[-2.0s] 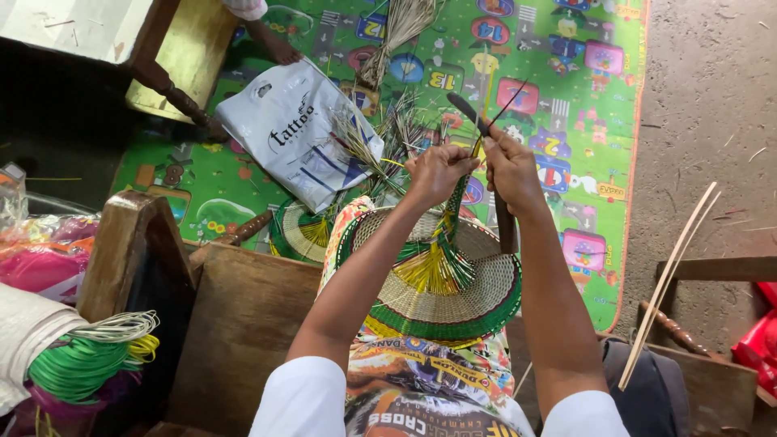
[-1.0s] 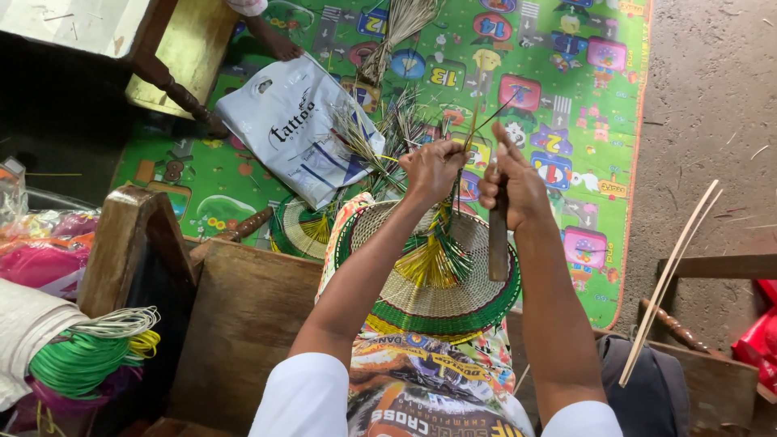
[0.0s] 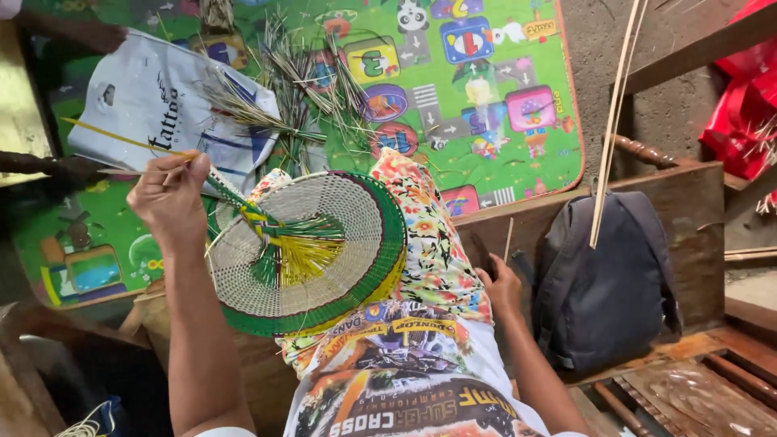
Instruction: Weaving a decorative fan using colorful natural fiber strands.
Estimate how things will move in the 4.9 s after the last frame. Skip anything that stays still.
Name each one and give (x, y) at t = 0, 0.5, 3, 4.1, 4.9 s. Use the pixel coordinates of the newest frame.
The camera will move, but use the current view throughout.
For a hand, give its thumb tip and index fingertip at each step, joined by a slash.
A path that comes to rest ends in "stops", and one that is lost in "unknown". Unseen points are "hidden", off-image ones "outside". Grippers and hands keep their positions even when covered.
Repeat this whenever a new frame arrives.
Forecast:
round woven fan with green and yellow trim: (306, 251) (298, 260) (307, 255) (285, 293) (294, 319)
short thin wooden weaving stick: (507, 243) (511, 259) hidden hidden hidden
left hand: (204, 157)/(190, 159) (206, 163)/(189, 168) (170, 222)/(163, 229) (159, 285)/(156, 282) (152, 359)/(163, 349)
right hand: (477, 269)/(489, 253) (511, 255)/(514, 258) unknown

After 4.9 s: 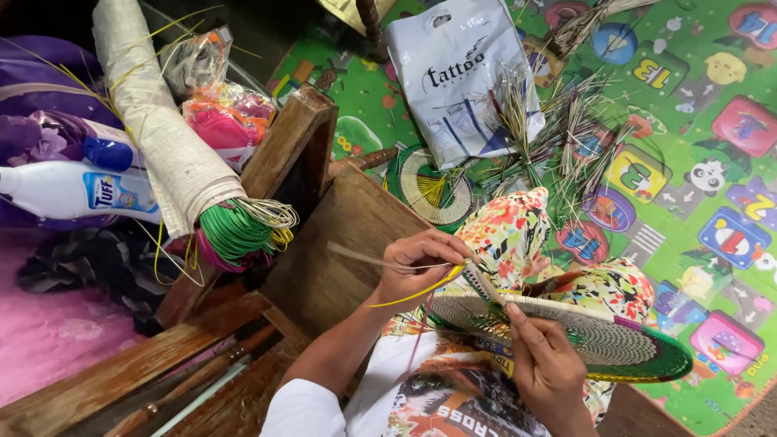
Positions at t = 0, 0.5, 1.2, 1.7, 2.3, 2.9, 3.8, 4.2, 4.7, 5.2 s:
left hand: (452, 264)/(460, 265) (452, 281)/(456, 281) (439, 281)/(445, 279) (441, 277)/(446, 275) (447, 274)/(452, 271) (456, 273)/(457, 268) (462, 271)/(463, 270) (462, 269)/(464, 265) (457, 274)/(465, 268) (462, 284)/(489, 273)
right hand: (510, 338)/(515, 308) (512, 343)/(518, 319) (503, 338)/(502, 315) (502, 339)/(503, 314) (509, 333)/(499, 307) (496, 312)/(498, 298) (496, 303)/(497, 295) (498, 300)/(498, 303) (503, 297)/(500, 295) (501, 306)/(499, 297)

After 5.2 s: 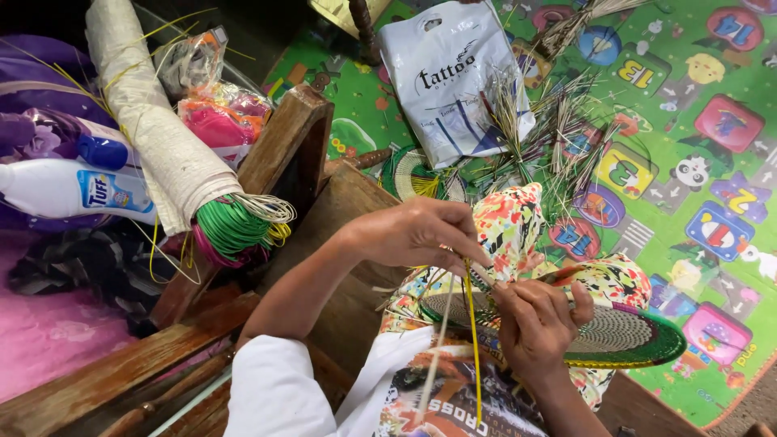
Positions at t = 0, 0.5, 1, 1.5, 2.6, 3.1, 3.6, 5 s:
round woven fan with green and yellow trim: (549, 328) (548, 333) (546, 336) (548, 338) (549, 329) (556, 332) (554, 319) (582, 359)
short thin wooden weaving stick: hidden hidden hidden hidden hidden (515, 253) (571, 293) hidden
left hand: (463, 273)/(490, 260) (463, 319)/(478, 311) (456, 250)/(452, 252) (454, 246)/(453, 252) (475, 259)/(462, 245) (485, 257)/(467, 255) (488, 249)/(478, 231) (546, 240)/(552, 208)
right hand: (500, 297)/(498, 288) (505, 299)/(487, 280) (496, 300)/(492, 277) (502, 299)/(489, 276) (509, 301)/(510, 279) (489, 275)/(493, 257) (541, 308)/(552, 320) (600, 257)/(597, 247)

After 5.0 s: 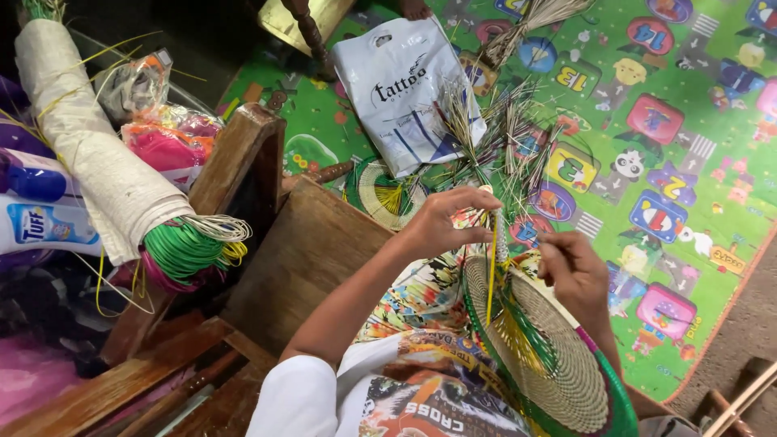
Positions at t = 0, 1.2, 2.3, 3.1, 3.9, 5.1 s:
round woven fan with green and yellow trim: (537, 346) (533, 346) (531, 347) (518, 345) stops
left hand: (495, 237)/(497, 206) (497, 216)/(493, 212) (492, 216)/(489, 212) (468, 217)/(474, 218) (479, 265)/(473, 257) (470, 213)/(468, 214)
right hand: (545, 248)/(542, 239) (510, 252)/(521, 272) (501, 246)/(510, 263) (480, 248)/(493, 266) stops

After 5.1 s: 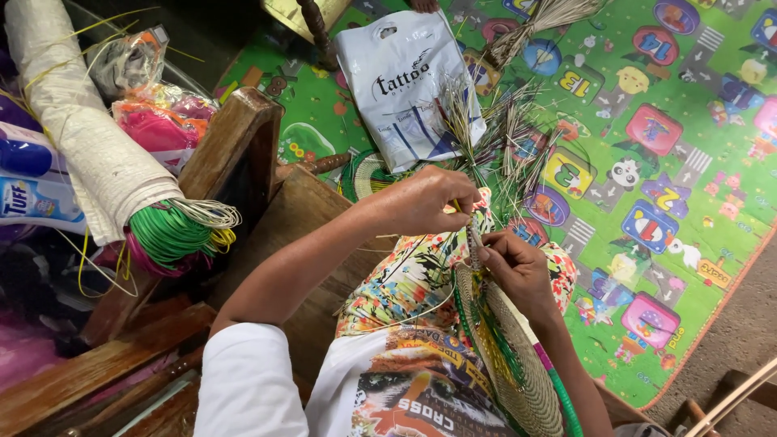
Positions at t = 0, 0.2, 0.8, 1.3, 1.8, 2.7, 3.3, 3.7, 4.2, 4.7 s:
round woven fan with green and yellow trim: (510, 350) (510, 349) (509, 348) (527, 351) (544, 339) (535, 327) (529, 333) (535, 343) (533, 335) (487, 300)
short thin wooden weaving stick: hidden hidden hidden hidden (517, 257) (529, 337) (521, 332) (521, 335) (529, 322) hidden
left hand: (468, 216)/(466, 216) (467, 214)/(463, 218) (471, 221)/(467, 224) (483, 234)/(475, 228) (491, 255)/(477, 247) (467, 247)/(468, 229) (461, 251)/(454, 240) (460, 258)/(469, 255) (474, 247)/(474, 248) (455, 235)/(452, 241)
right hand: (479, 251)/(491, 270) (477, 252)/(490, 269) (480, 256)/(491, 274) (571, 251)/(564, 260) (501, 270)/(500, 250) (512, 332)/(514, 328) (488, 311)/(486, 303) (493, 327)/(491, 323) (497, 314)/(495, 315) (492, 313)/(488, 317)

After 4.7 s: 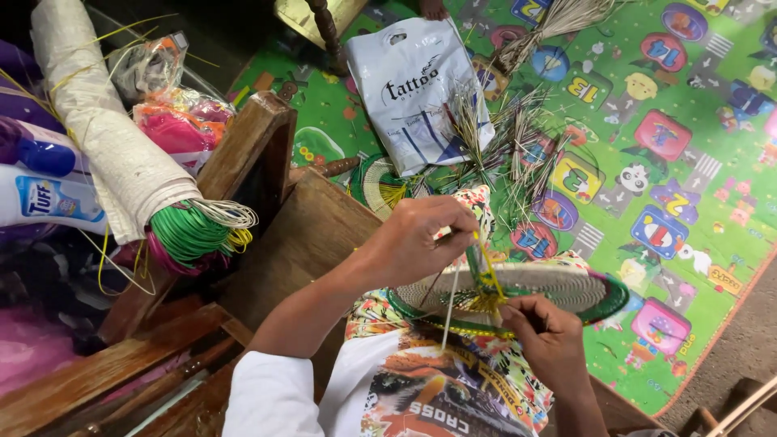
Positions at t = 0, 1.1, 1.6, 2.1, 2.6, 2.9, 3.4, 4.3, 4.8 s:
left hand: (471, 231)/(469, 237) (469, 216)/(473, 217) (468, 222)/(476, 217) (467, 220)/(476, 216) (466, 222)/(478, 218) (461, 220)/(475, 216) (463, 231)/(471, 229) (471, 257)/(480, 257) (479, 285)/(480, 271)
right hand: (506, 310)/(501, 314) (500, 262)/(488, 241) (503, 266)/(484, 241) (494, 252)/(484, 236) (498, 257)/(481, 233) (490, 262)/(476, 232) (483, 256)/(490, 254) (477, 272)/(488, 285) (480, 281)/(485, 286)

